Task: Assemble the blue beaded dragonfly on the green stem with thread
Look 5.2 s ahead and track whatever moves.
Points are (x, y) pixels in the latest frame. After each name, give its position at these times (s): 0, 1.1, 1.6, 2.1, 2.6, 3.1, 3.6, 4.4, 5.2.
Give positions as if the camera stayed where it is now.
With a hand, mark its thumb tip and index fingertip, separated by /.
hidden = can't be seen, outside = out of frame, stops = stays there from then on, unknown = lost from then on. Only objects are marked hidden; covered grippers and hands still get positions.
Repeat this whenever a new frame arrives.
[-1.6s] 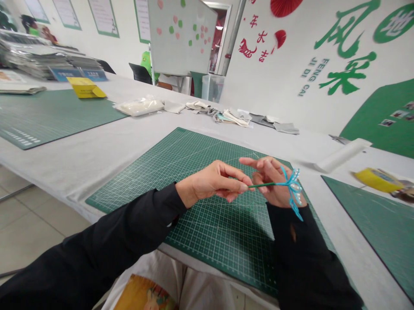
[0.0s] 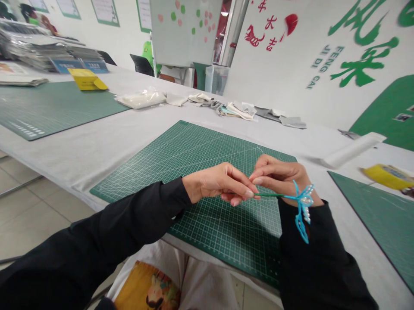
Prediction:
blue beaded dragonfly on green stem: (292, 197) (286, 170) (281, 159) (288, 173) (279, 157) (258, 141) (254, 137) (253, 138) (252, 140)
left hand: (256, 198)/(258, 196) (256, 177)/(254, 178) (254, 168)/(251, 169) (257, 179)/(256, 180) (253, 168)/(251, 168) (243, 155)/(243, 155) (240, 155)/(240, 153) stops
right hand: (253, 182)/(251, 180) (261, 173)/(260, 170) (259, 167)/(257, 169) unknown

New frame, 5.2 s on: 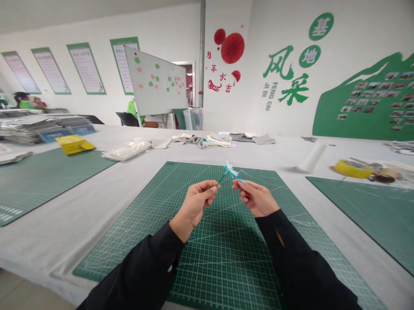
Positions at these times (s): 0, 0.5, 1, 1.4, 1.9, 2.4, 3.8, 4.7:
blue beaded dragonfly on green stem: (227, 172) (215, 165) (217, 164) (215, 164) (225, 172) (227, 175) (226, 175) (222, 170)
left hand: (220, 188)/(219, 186) (214, 185)/(212, 184) (211, 182)/(210, 181) (210, 181)/(209, 180) (218, 186)/(217, 185) (219, 187)/(218, 186) (221, 190)/(218, 187) (218, 186)/(216, 184)
right hand: (237, 182)/(234, 183) (267, 176)/(266, 184) (282, 187)/(276, 183) (294, 185)/(306, 172) (223, 189)/(222, 179) (228, 192)/(224, 179) (223, 190)/(220, 184) (240, 183)/(237, 175)

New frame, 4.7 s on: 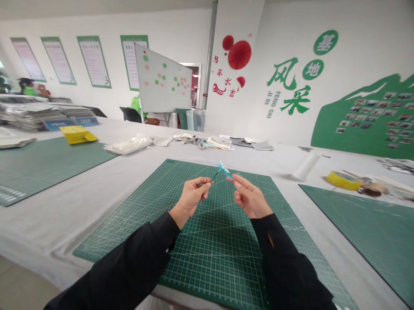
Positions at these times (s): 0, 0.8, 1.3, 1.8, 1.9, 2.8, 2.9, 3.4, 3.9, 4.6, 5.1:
blue beaded dragonfly on green stem: (219, 171) (224, 174) (226, 175) (225, 175) (225, 174) (222, 171) (219, 169) (215, 168) (219, 169) (219, 173) (220, 177)
right hand: (235, 183)/(233, 176) (235, 185)/(234, 176) (216, 191)/(216, 192) (221, 189)/(220, 194) (221, 189)/(219, 194) (227, 184)/(224, 181) (222, 187)/(218, 187) (224, 187)/(226, 196) (226, 189)/(229, 201) (231, 189)/(236, 202) (231, 194)/(241, 204)

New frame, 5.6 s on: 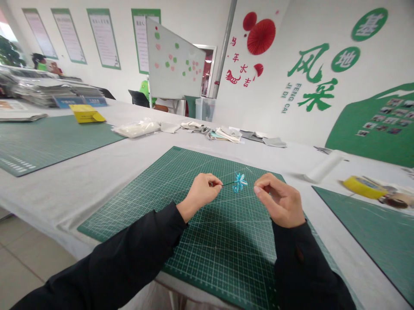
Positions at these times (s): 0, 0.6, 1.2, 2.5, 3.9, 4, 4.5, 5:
blue beaded dragonfly on green stem: (236, 182) (245, 211) (257, 226) (266, 237) (262, 197) (262, 198) (262, 198) (260, 192)
left hand: (220, 187)/(223, 189) (228, 207)/(230, 209) (234, 219)/(237, 220) (236, 227)/(241, 227) (239, 202)/(238, 201) (239, 203)/(238, 202) (238, 202)/(238, 202) (235, 200)/(236, 200)
right hand: (256, 188)/(258, 196) (270, 184)/(266, 186) (255, 184)/(251, 183) (244, 192)/(242, 195) (257, 175)/(258, 175) stops

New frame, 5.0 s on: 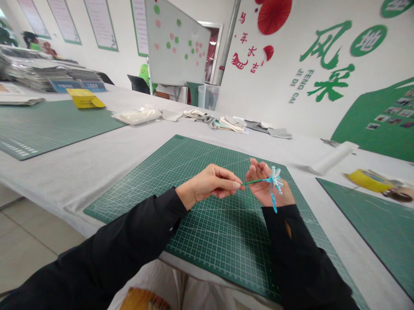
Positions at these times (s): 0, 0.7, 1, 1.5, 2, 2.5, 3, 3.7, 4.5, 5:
blue beaded dragonfly on green stem: (268, 180) (268, 183) (268, 180) (261, 169) (255, 161) (251, 156) (244, 152) (242, 150) stops
left hand: (241, 188)/(242, 188) (244, 189)/(243, 188) (244, 186)/(242, 187) (241, 179)/(239, 178) (238, 172)/(235, 173) (236, 169)/(233, 170) (231, 165)/(230, 166) (230, 164)/(228, 164) stops
right hand: (262, 164)/(262, 165) (263, 164)/(263, 165) (250, 168)/(248, 168) (249, 172)/(247, 168) (247, 171)/(241, 168) (243, 172)/(237, 170) (241, 173)/(235, 174) (249, 172)/(244, 176) stops

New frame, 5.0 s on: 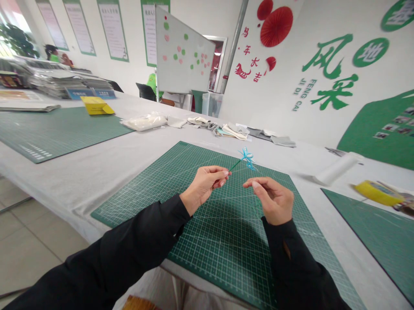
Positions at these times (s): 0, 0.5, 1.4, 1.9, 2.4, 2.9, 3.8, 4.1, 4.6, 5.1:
blue beaded dragonfly on green stem: (243, 158) (243, 159) (242, 160) (247, 174) (242, 185) (262, 225) (295, 246) (279, 206) (269, 185) (262, 178)
left hand: (229, 174)/(230, 174) (231, 175)/(230, 175) (230, 177)/(231, 173) (230, 185)/(234, 184) (225, 189)/(229, 190) (234, 215)/(239, 216) (259, 238)/(261, 239) (252, 212)/(251, 210) (247, 194)/(248, 193) (242, 189)/(242, 189)
right hand: (254, 183)/(248, 185) (254, 183)/(248, 186) (251, 185)/(245, 187) (244, 186)/(239, 185) (265, 180)/(262, 178) (269, 179)/(264, 177) (242, 183)/(235, 182) (259, 177)/(254, 178) (249, 182)/(246, 186) (262, 177)/(261, 171)

